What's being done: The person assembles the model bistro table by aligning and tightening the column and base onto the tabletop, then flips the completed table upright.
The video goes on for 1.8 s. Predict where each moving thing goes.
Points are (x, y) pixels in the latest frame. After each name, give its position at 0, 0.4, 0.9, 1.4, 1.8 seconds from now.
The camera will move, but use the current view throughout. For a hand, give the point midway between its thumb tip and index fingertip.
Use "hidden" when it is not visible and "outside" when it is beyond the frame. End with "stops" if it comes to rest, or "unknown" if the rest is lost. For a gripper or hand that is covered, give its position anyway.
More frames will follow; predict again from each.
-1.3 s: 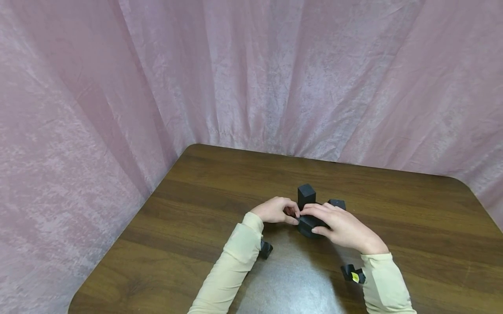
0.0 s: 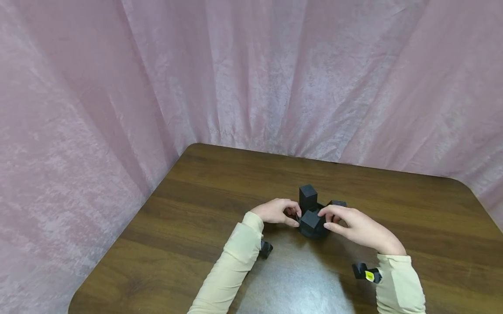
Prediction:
black three-legged model table: (317, 217) (318, 217) (316, 216) (315, 212) (315, 205)
right hand: (317, 221) (320, 236) (320, 239) (322, 229) (322, 220)

